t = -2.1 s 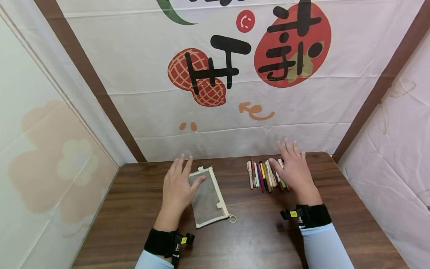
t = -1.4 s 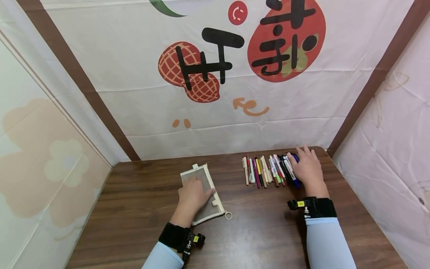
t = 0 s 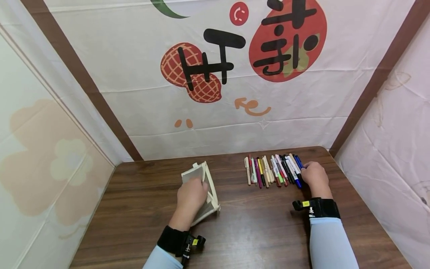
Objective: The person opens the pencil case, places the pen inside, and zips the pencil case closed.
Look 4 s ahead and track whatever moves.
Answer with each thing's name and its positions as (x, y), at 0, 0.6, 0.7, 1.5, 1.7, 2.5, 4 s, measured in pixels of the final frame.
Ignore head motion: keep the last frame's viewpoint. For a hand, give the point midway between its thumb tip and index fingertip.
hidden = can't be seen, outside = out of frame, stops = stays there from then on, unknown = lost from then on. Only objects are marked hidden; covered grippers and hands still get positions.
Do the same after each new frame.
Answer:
mesh pencil case with cream trim: (203, 192) (208, 186) (208, 186) (213, 184) (213, 185) (213, 185) (210, 184)
blue pen with dark barrel: (302, 167) (297, 159) (291, 158) (229, 167) (224, 171) hidden hidden
left hand: (193, 187) (193, 181) (193, 181) (197, 179) (198, 179) (198, 179) (194, 178)
right hand: (294, 168) (287, 156) (281, 155) (219, 163) (214, 168) (211, 171) (288, 158)

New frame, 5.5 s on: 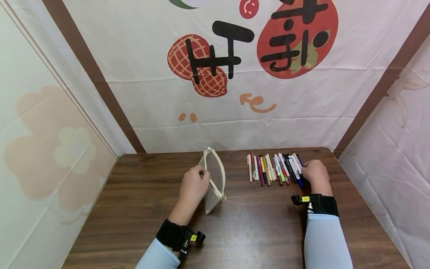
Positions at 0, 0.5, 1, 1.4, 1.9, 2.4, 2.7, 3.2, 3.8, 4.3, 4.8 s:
dark pen with blue cap: (303, 166) (303, 165) (304, 167) (300, 161) (262, 158) (230, 164) (223, 173) hidden hidden hidden hidden
right hand: (295, 167) (294, 166) (296, 166) (291, 155) (254, 151) (221, 159) (212, 166) (212, 168) (240, 153) (272, 150) (283, 155)

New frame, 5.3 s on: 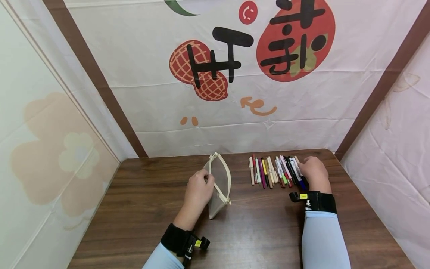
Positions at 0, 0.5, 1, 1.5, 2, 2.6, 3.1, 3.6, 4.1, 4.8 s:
beige pen: (298, 162) (298, 162) (301, 165) (301, 163) (291, 157) (253, 159) (230, 175) hidden hidden hidden
right hand: (292, 163) (292, 169) (292, 169) (293, 163) (282, 152) (243, 153) (219, 167) (214, 172) (225, 164) (250, 153)

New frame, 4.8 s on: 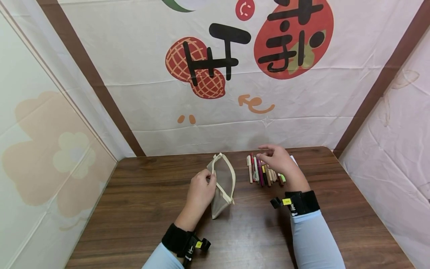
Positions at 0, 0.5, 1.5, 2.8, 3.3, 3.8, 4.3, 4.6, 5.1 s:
white marker with black cap: (297, 167) (297, 167) (297, 167) (295, 160) (282, 157) (262, 155) (247, 160) (235, 169) (224, 177)
right hand: (248, 151) (269, 151) (290, 165) (286, 160) (273, 151) (255, 149) (238, 155) (225, 164) (216, 175)

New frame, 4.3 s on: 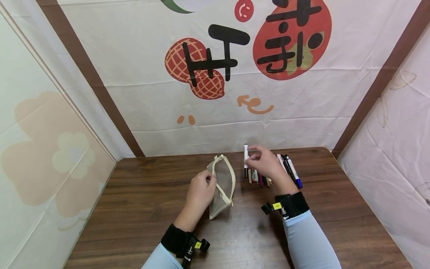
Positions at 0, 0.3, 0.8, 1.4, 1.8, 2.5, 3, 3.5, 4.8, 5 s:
white marker with black cap: (246, 161) (234, 169) (223, 178) (218, 183) stops
white marker with blue cap: (294, 172) (294, 172) (294, 172) (294, 172) (294, 172) (294, 172) (294, 172) (294, 172) (285, 165) (275, 164)
right hand: (237, 155) (224, 164) (215, 175) (226, 167) (241, 158) (266, 153) (280, 158) (282, 165) (275, 159) (265, 157)

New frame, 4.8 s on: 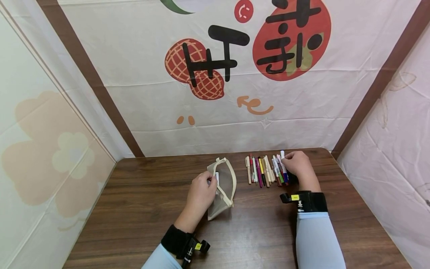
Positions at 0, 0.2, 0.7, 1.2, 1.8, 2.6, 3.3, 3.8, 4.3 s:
white marker with blue cap: (284, 166) (274, 164) (248, 167) (226, 178) (218, 181) (218, 185) stops
right hand: (274, 159) (265, 157) (239, 160) (217, 173) (211, 179) (244, 157) (280, 157) (288, 165) (285, 170)

